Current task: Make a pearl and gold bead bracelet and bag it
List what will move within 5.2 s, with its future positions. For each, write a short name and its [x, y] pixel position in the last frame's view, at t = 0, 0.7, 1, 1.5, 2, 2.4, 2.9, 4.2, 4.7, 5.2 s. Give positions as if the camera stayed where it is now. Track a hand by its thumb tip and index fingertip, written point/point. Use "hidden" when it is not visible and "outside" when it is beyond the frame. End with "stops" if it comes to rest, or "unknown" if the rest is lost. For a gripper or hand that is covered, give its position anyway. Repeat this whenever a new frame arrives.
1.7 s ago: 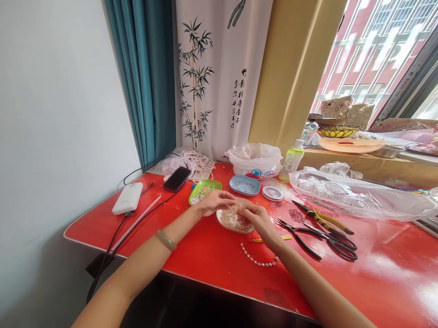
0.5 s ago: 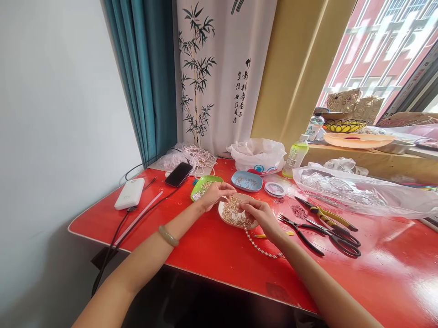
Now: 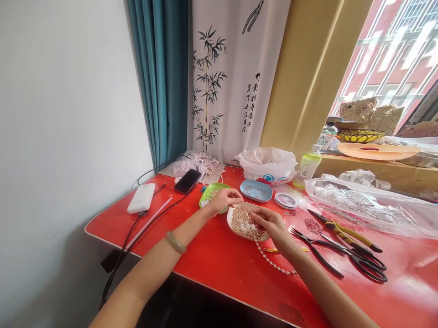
pearl and gold bead strand: [264, 257] [264, 259] [264, 260] [267, 261] [266, 264] [265, 263] [264, 264] [266, 272] stops
left hand: [244, 200]/[242, 201] [219, 199]/[219, 198] [219, 197]/[219, 197] [240, 199]/[240, 198] [246, 206]/[246, 204] [246, 206]/[246, 204] [246, 207]/[246, 204] [249, 213]/[248, 210] stops
right hand: [250, 213]/[251, 218] [253, 211]/[251, 217] [253, 211]/[251, 218] [254, 211]/[253, 219] [254, 216]/[255, 226] [254, 217]/[255, 226] [255, 218]/[255, 228] [252, 216]/[251, 223] [252, 217]/[250, 222] [252, 216]/[248, 219]

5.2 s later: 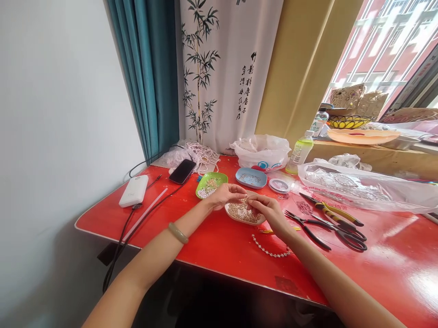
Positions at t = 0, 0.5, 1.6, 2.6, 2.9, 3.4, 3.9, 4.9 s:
pearl and gold bead strand: [264, 251] [265, 251] [265, 247] [269, 240] [270, 240] [270, 236] [269, 236] [283, 237]
left hand: [247, 197]/[246, 195] [246, 199]/[247, 196] [246, 195]/[246, 195] [256, 221]/[258, 219] [255, 215]/[254, 216] [250, 200]/[248, 201] [248, 199]/[246, 199] [242, 188]/[240, 188]
right hand: [250, 200]/[246, 204] [249, 202]/[245, 205] [250, 200]/[247, 205] [259, 194]/[258, 198] [261, 192]/[258, 197] [254, 201]/[245, 197] [251, 205]/[248, 207] [262, 200]/[260, 202]

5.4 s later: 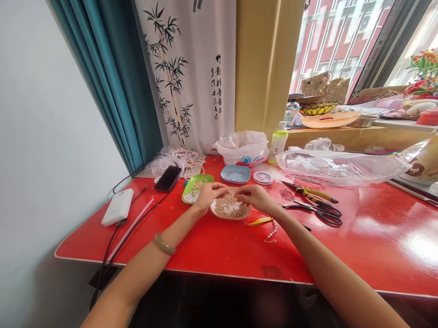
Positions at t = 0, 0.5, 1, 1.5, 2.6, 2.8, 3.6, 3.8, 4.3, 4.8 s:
pearl and gold bead strand: [274, 229] [277, 224] [260, 227] [260, 228] [258, 227] [257, 227] [255, 233] stops
left hand: [228, 189]/[228, 190] [223, 196]/[224, 196] [205, 185]/[207, 184] [206, 191]/[209, 192] [223, 204]/[224, 204] [224, 195]/[224, 196] [226, 191]/[225, 188] [226, 191]/[225, 188] [227, 193]/[226, 190] [214, 181]/[213, 178]
right hand: [237, 198]/[235, 200] [243, 186]/[243, 190] [248, 178]/[247, 181] [246, 180]/[245, 183] [243, 183]/[243, 187] [241, 185]/[241, 191] [232, 198]/[232, 202] [233, 198]/[233, 203] [232, 198]/[233, 203] [231, 195]/[232, 199]

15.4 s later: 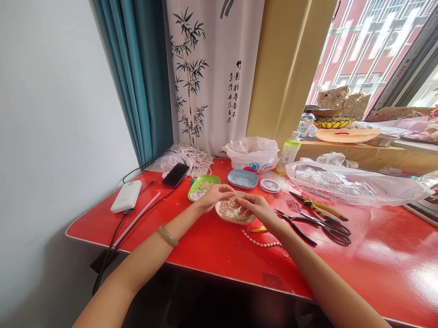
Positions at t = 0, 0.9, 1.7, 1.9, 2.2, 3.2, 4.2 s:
left hand: [235, 195]/[235, 195] [229, 185]/[229, 189] [229, 203]/[230, 202] [233, 196]/[233, 195] [234, 194]/[233, 192] [234, 195]/[234, 193] [229, 211]/[231, 208]

